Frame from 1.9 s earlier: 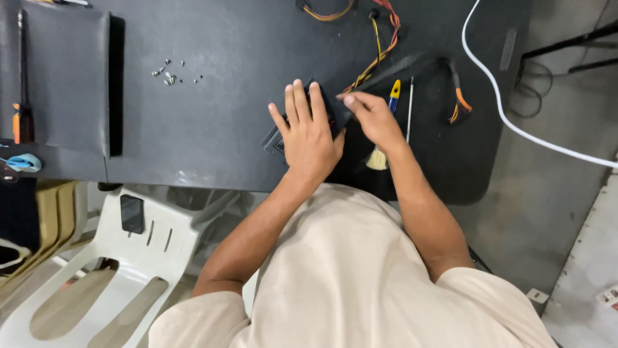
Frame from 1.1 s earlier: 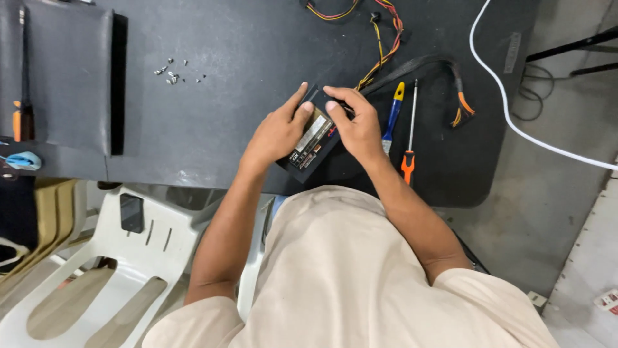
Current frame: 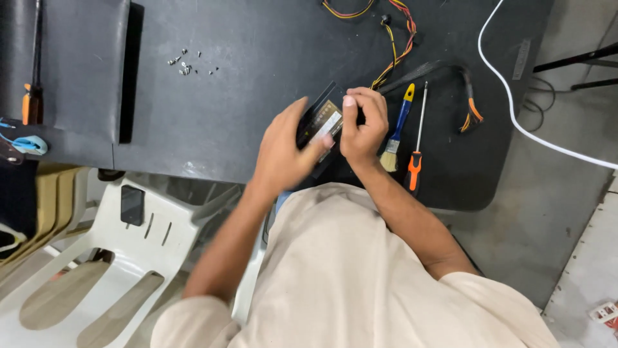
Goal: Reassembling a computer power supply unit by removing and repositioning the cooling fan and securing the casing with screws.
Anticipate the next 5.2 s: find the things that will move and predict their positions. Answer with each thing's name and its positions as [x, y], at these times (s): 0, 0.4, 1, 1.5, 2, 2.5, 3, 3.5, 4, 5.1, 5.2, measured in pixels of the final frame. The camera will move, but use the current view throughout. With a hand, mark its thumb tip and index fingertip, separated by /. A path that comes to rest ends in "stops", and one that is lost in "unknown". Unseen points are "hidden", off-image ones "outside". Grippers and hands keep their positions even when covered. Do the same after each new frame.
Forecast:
black power supply unit with cables: [322, 126] [317, 130] [317, 130] [328, 110] [316, 100] [297, 101] [314, 115] [322, 110] [316, 108] [319, 126] [319, 126]
left hand: [330, 140]/[306, 98] [326, 170]/[285, 124] [326, 163]/[276, 123] [303, 109]/[300, 92] [299, 107]/[279, 82] [274, 105]/[252, 96] [292, 127]/[267, 112] [321, 119]/[312, 85] [346, 93]/[344, 74] [235, 85]/[235, 65] [197, 89]/[195, 79]
right hand: [352, 95]/[344, 100] [349, 94]/[345, 103] [361, 96]/[352, 91] [363, 63]/[354, 64] [336, 46]/[334, 57] [322, 68]/[322, 58] [332, 156]/[340, 125] [334, 154]/[340, 127] [353, 93]/[358, 86] [394, 106]/[387, 100] [427, 125]/[423, 122]

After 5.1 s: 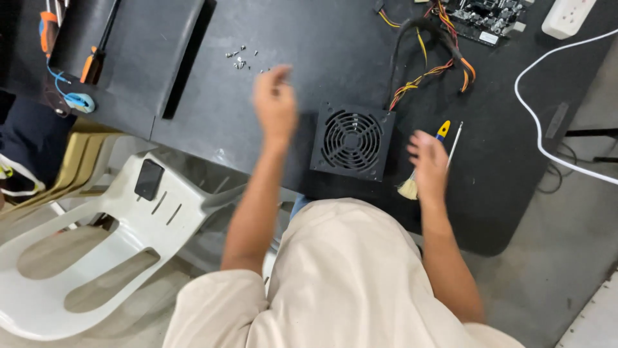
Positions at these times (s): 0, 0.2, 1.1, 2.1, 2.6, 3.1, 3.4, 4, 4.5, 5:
orange and black screwdriver with silver shaft: [450, 159] [450, 159] [450, 159] [446, 175] [446, 178] [446, 180] [504, 188] [507, 207] [509, 208] [505, 218]
left hand: [283, 88]/[288, 70] [244, 84]/[244, 75] [224, 60]/[226, 57] [265, 68]/[267, 66] [227, 50]/[228, 47] [232, 48]/[235, 50] [251, 46]/[257, 57] [365, 123]/[369, 140] [367, 123]/[378, 135] [368, 123]/[378, 132]
right hand: [425, 138]/[418, 132] [453, 163]/[448, 159] [465, 188]/[455, 185] [424, 204]/[449, 183] [422, 215]/[449, 187] [432, 216]/[452, 190] [518, 216]/[544, 211] [567, 257]/outside [564, 249]/outside [545, 265]/outside

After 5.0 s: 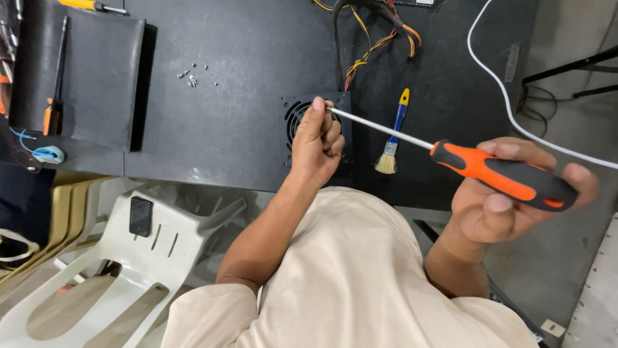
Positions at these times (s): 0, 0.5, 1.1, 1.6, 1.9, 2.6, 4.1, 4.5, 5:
orange and black screwdriver with silver shaft: [440, 151] [437, 146] [380, 65] [366, 58] [362, 60] [350, 56] [355, 74] stops
small screw: [326, 107] [325, 102] [344, 92] [345, 90] hidden hidden hidden hidden hidden
left hand: [317, 101]/[331, 108] [315, 96]/[329, 101] [341, 94]/[340, 93] [338, 95]/[343, 90] [353, 87]/[348, 82] [345, 81]/[351, 78] [356, 84]/[345, 93] [295, 70]/[297, 55] [290, 71]/[292, 81]
right hand: [508, 194]/[575, 167] [477, 168]/[580, 158] [370, 65]/[407, 18] [350, 61]/[383, 14] [331, 61]/[373, 36] [363, 65]/[345, 18] [353, 65]/[353, 45] [363, 62]/[347, 49] [364, 71]/[349, 54]

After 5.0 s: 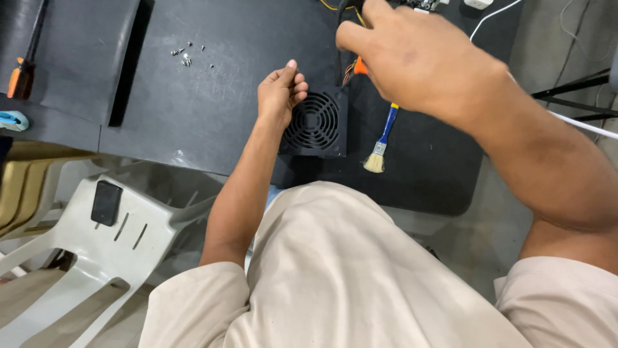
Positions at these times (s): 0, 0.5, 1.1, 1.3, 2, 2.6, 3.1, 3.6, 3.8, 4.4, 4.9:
orange and black screwdriver with silver shaft: [360, 65] [362, 69] hidden hidden hidden hidden [399, 57] [384, 65] [388, 59] [423, 96] [378, 136]
small screw: hidden hidden hidden hidden hidden hidden [304, 82] [286, 73] [282, 68] [346, 120] [342, 153]
left hand: [294, 63]/[295, 73] [287, 74]/[298, 70] [297, 68]/[298, 88] [299, 69]/[298, 90] [299, 80]/[301, 82] [301, 79]/[303, 84] [297, 83]/[305, 85] [277, 72]/[287, 73] [274, 68]/[284, 65] [294, 93]/[307, 89] [337, 158]/[340, 147]
right hand: [374, 64]/[361, 47] [363, 70]/[363, 43] [356, 48]/[354, 46] [364, 54]/[351, 47] [368, 56]/[362, 68] [366, 58]/[364, 58] [438, 46]/[433, 34] [417, 51]/[440, 31] [425, 62]/[499, 14] [451, 98]/[526, 46] [377, 140]/[403, 95]

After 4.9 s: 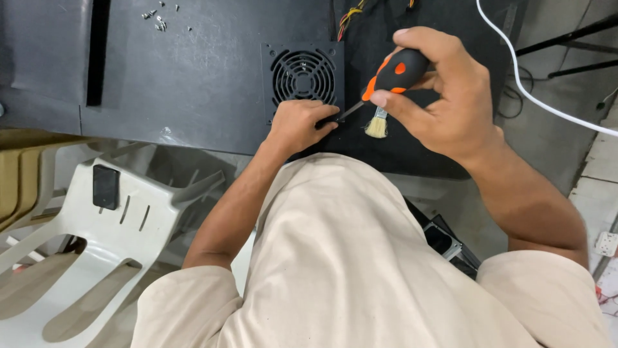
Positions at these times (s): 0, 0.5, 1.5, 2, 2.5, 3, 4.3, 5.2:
orange and black screwdriver with silver shaft: [373, 94] [364, 96] [363, 109] [351, 105] [365, 104] [359, 102] [363, 111] [342, 121]
left hand: [334, 124]/[335, 112] [334, 123]/[336, 112] [343, 119]/[352, 113] [338, 120]/[349, 115] [344, 119]/[352, 118] [344, 118]/[354, 112] [292, 82]/[307, 63] [291, 60]/[291, 51]
right hand: [373, 99]/[401, 39] [360, 105]/[387, 52] [348, 124]/[341, 106] [346, 110]/[351, 105] [343, 119]/[345, 112] [338, 119]/[357, 108] [411, 125]/[380, 132] [352, 127]/[375, 125]

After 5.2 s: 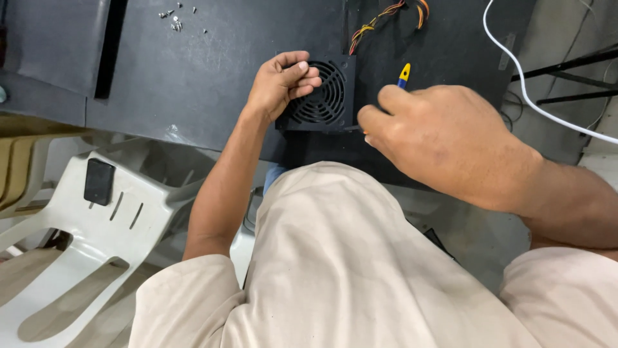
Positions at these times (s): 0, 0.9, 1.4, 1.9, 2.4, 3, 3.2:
orange and black screwdriver with silver shaft: [361, 127] [401, 47] [396, 48] [386, 31] [352, 4] [301, 11] [299, 10]
small screw: hidden [290, 58] [289, 59] [274, 59] [267, 73] [285, 54] [286, 54]
left hand: [306, 66]/[307, 58] [284, 64]/[284, 53] [283, 61]/[287, 54] [270, 59]/[275, 53] [244, 33]/[277, 38] [278, 59]/[284, 47] [279, 57]/[284, 47]
right hand: [370, 132]/[393, 133] [455, 40]/[466, 18] [448, 44]/[453, 31] [438, 15]/outside outside [299, 1]/outside [295, 3]/outside

